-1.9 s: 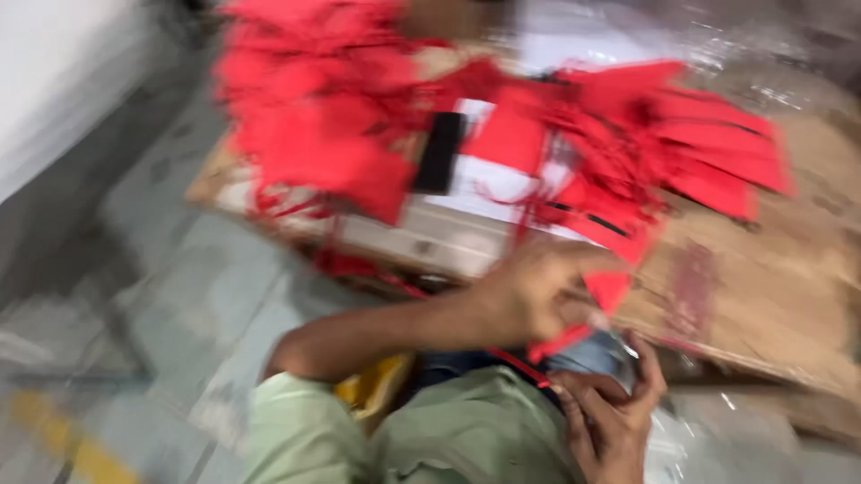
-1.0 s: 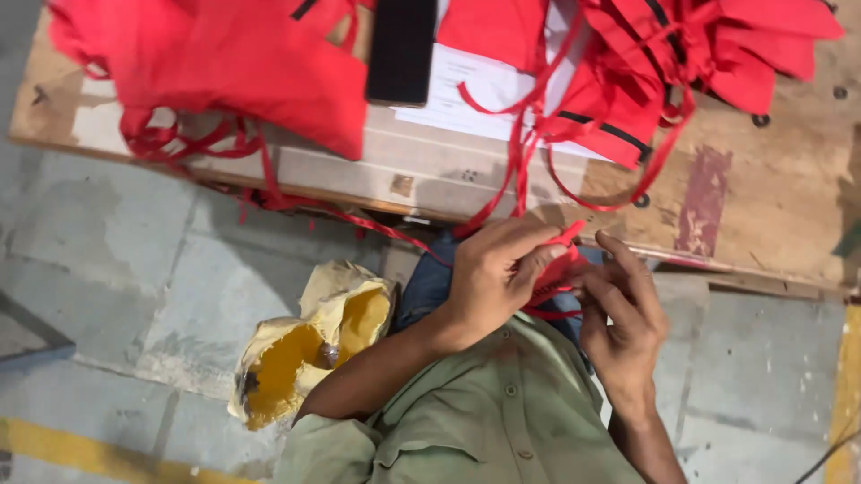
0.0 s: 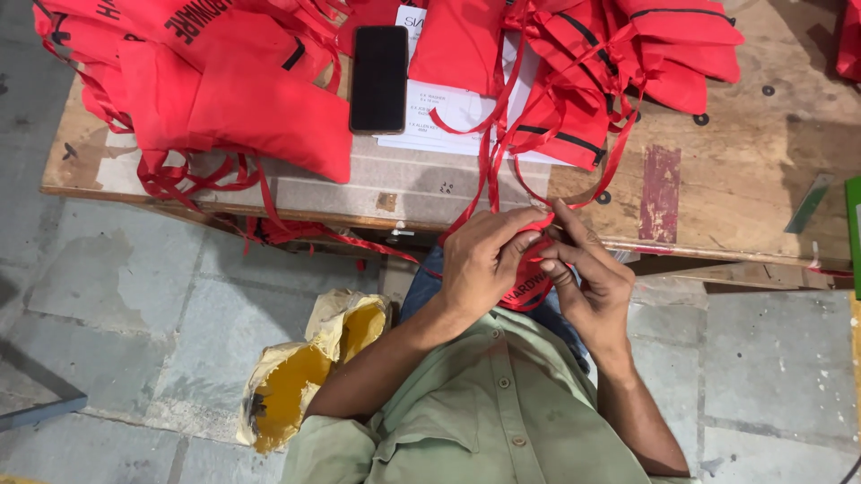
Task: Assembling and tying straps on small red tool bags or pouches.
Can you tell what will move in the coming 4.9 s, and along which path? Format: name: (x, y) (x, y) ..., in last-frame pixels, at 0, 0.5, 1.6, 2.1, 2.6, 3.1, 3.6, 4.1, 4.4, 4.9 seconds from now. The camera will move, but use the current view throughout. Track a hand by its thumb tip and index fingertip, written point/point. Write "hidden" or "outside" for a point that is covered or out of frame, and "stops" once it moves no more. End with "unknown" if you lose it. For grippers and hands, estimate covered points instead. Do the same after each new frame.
small red zippered pouch: (529, 273) (529, 276) (524, 278) (514, 286) (515, 285) (519, 282) (515, 280) (518, 279) stops
left hand: (533, 232)/(540, 211) (532, 234)/(538, 217) (538, 219)/(530, 212) (532, 216)/(524, 211) (530, 235)/(529, 222) (527, 234)/(528, 224) (518, 230)/(522, 223) (521, 233)/(524, 225) (523, 237)/(522, 226) (530, 244)/(538, 215)
right hand: (542, 261)/(544, 245) (535, 263)/(537, 250) (542, 260)/(542, 243) (533, 267)/(530, 250) (530, 268)/(534, 255) (548, 259)/(551, 247) (543, 244)/(546, 233) (539, 240)/(543, 222) (542, 243)/(549, 217) (547, 241)/(552, 228)

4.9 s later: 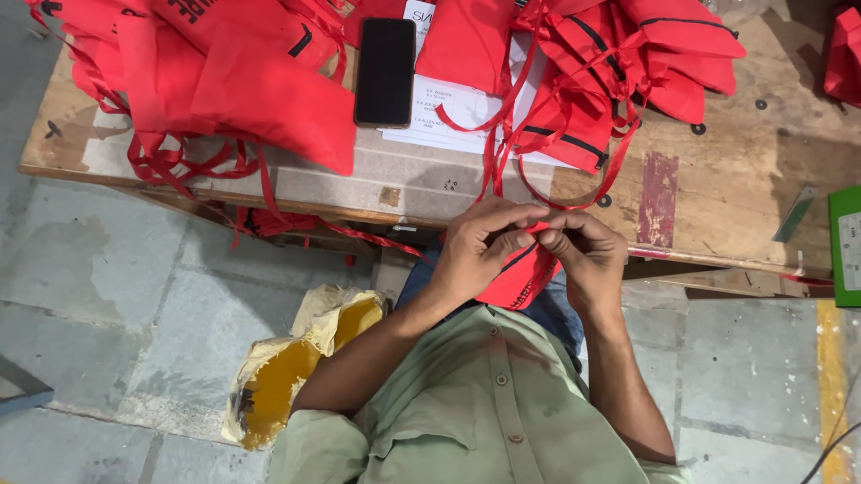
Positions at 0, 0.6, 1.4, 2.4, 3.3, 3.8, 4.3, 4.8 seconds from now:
small red zippered pouch: (519, 277) (517, 277) (509, 293) (509, 241) (467, 235) (480, 234) (552, 305) (569, 273)
long red ribbon: (379, 242) (378, 241) (379, 252) (414, 260) (384, 269) (388, 263) (385, 257) (371, 253)
left hand: (532, 237)/(541, 208) (536, 243)/(542, 217) (550, 240)/(554, 224) (568, 335)/(555, 323) (525, 255)/(541, 253) (530, 269)/(543, 274) (551, 267)/(554, 275) (580, 232)/(576, 229)
right hand: (545, 235)/(551, 223) (551, 233)/(550, 215) (546, 242)/(544, 227) (572, 233)/(568, 212) (544, 260)/(539, 235) (553, 254)/(549, 241) (579, 262)/(583, 245) (617, 242)/(627, 221)

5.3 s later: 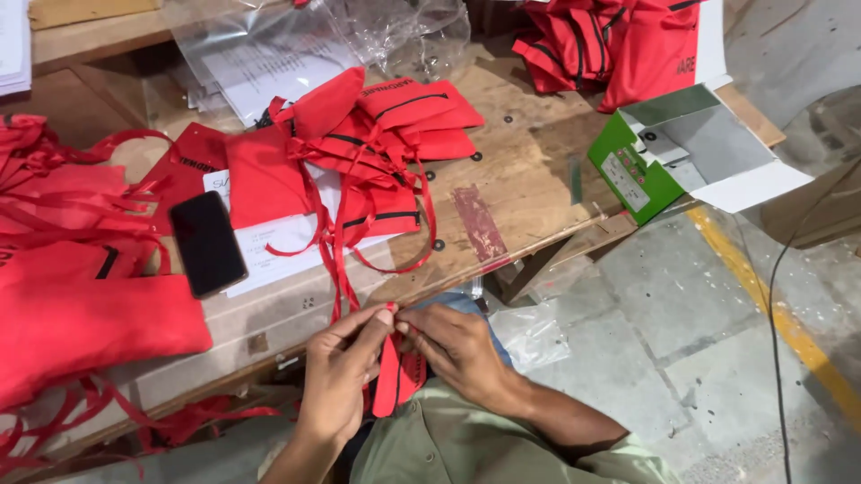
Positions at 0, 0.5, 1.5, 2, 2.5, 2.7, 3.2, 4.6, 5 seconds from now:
small red zippered pouch: (398, 370) (393, 379) (380, 403) (379, 387) (386, 387) (393, 386) (400, 391) (401, 380) (393, 382)
long red ribbon: (256, 413) (279, 417) (255, 440) (258, 407) (254, 411) (253, 407) (259, 401) (269, 418) (270, 426)
left hand: (384, 320)/(396, 311) (379, 347)/(384, 320) (375, 351)/(366, 334) (368, 340)/(358, 329) (366, 342)/(355, 328) (366, 343)/(357, 325) (371, 345)/(366, 327) (381, 340)/(387, 329) (378, 337)/(385, 327)
right hand: (410, 335)/(399, 314) (401, 338)/(398, 327) (385, 335)/(374, 315) (386, 313)/(378, 303) (378, 319)/(370, 317) (379, 315)/(368, 316) (382, 319)/(378, 326) (405, 317)/(401, 307) (401, 309)/(402, 310)

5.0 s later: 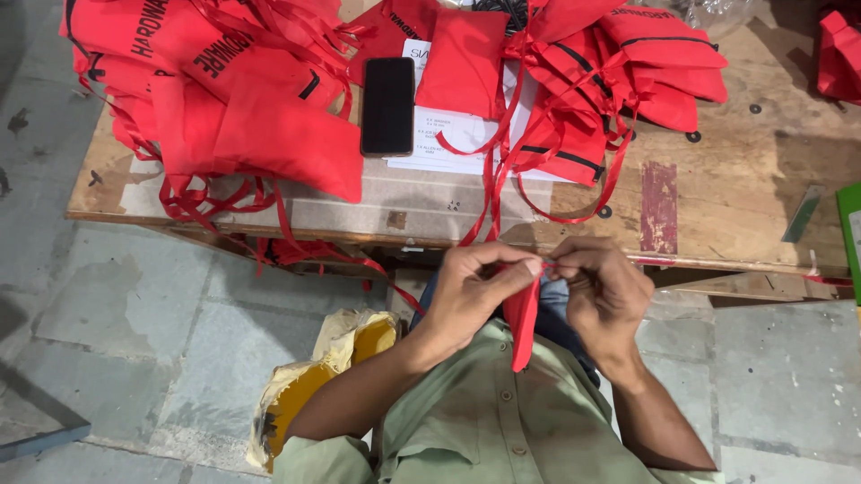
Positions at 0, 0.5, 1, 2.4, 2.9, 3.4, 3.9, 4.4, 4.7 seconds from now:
small red zippered pouch: (522, 317) (521, 310) (529, 322) (527, 321) (518, 326) (512, 322) (513, 316) (514, 331) (620, 273)
long red ribbon: (401, 293) (400, 298) (413, 286) (402, 302) (406, 293) (406, 296) (394, 299) (407, 292) (423, 294)
left hand: (531, 270)/(539, 264) (512, 253)/(529, 259) (546, 280)/(544, 265) (518, 294)/(529, 265) (531, 279)/(532, 264) (538, 275)/(543, 272) (524, 275)/(526, 269) (546, 299)/(544, 291) (581, 316)/(584, 303)
right hand: (563, 256)/(565, 257) (573, 277)/(561, 270) (574, 264)/(572, 255) (546, 286)/(548, 259) (548, 276)/(553, 263) (560, 291)/(568, 279) (576, 285)/(579, 287) (559, 322)/(571, 292) (669, 261)/(666, 242)

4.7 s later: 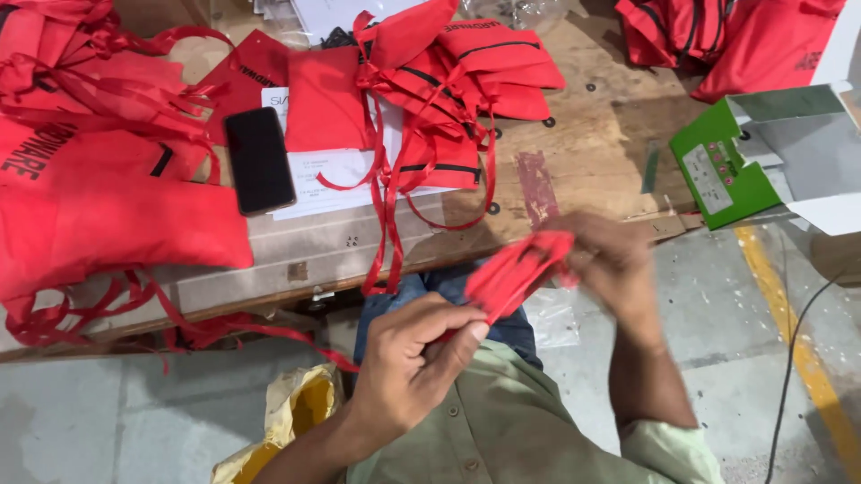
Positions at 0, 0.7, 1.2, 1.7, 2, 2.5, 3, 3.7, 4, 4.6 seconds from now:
small red zippered pouch: (518, 273) (573, 141) stops
long red ribbon: (330, 355) (372, 312) (377, 326) (368, 334) (379, 329) (388, 305) (385, 310) (373, 320) (349, 342) (261, 362)
flat metal blade: (651, 168) (658, 154) (636, 220) (522, 312) (522, 341) (525, 353) (540, 335) (552, 306) (671, 225) (610, 179)
left hand: (483, 332)/(484, 319) (494, 284)/(493, 280) (493, 308)/(492, 302) (503, 343)/(507, 331) (512, 338)/(517, 311) (523, 345)/(546, 323) (526, 325)/(536, 283) (500, 307)/(507, 305) (457, 322)/(465, 279) (348, 348)/(331, 306)
right hand: (552, 252)/(545, 236) (616, 199)/(653, 158) (635, 238)/(643, 226) (527, 314)/(535, 301) (545, 350)/(553, 337) (556, 358)/(561, 349) (575, 324)/(566, 326) (584, 300)/(591, 303) (717, 243)/(723, 258) (599, 210)/(607, 198)

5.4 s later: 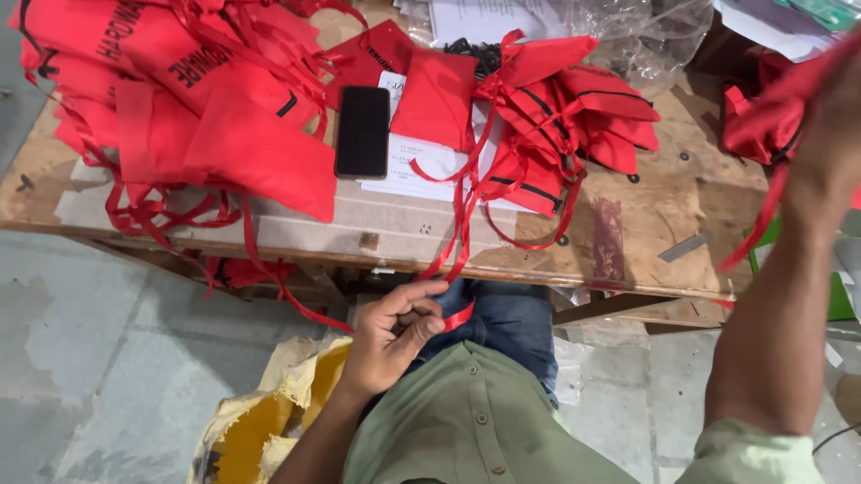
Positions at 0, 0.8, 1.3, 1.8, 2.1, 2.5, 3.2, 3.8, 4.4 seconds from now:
small red zippered pouch: (593, 52) (558, 8) (558, 8) (558, 8) (558, 8) hidden hidden hidden hidden
long red ribbon: (330, 323) (469, 318) (367, 299) (351, 300) (343, 310) (347, 304) (401, 313) (496, 359) (549, 353)
small red zippered pouch: hidden hidden outside (743, 111) (519, 118) (466, 168) (484, 194) stops
left hand: (442, 323)/(442, 286) (451, 320)/(451, 292) (482, 320)/(487, 293) (486, 316)/(491, 292) (477, 322)/(483, 301) (482, 311)/(486, 297) (518, 308)/(513, 282) (508, 308)/(520, 291) (526, 349)/(522, 335)

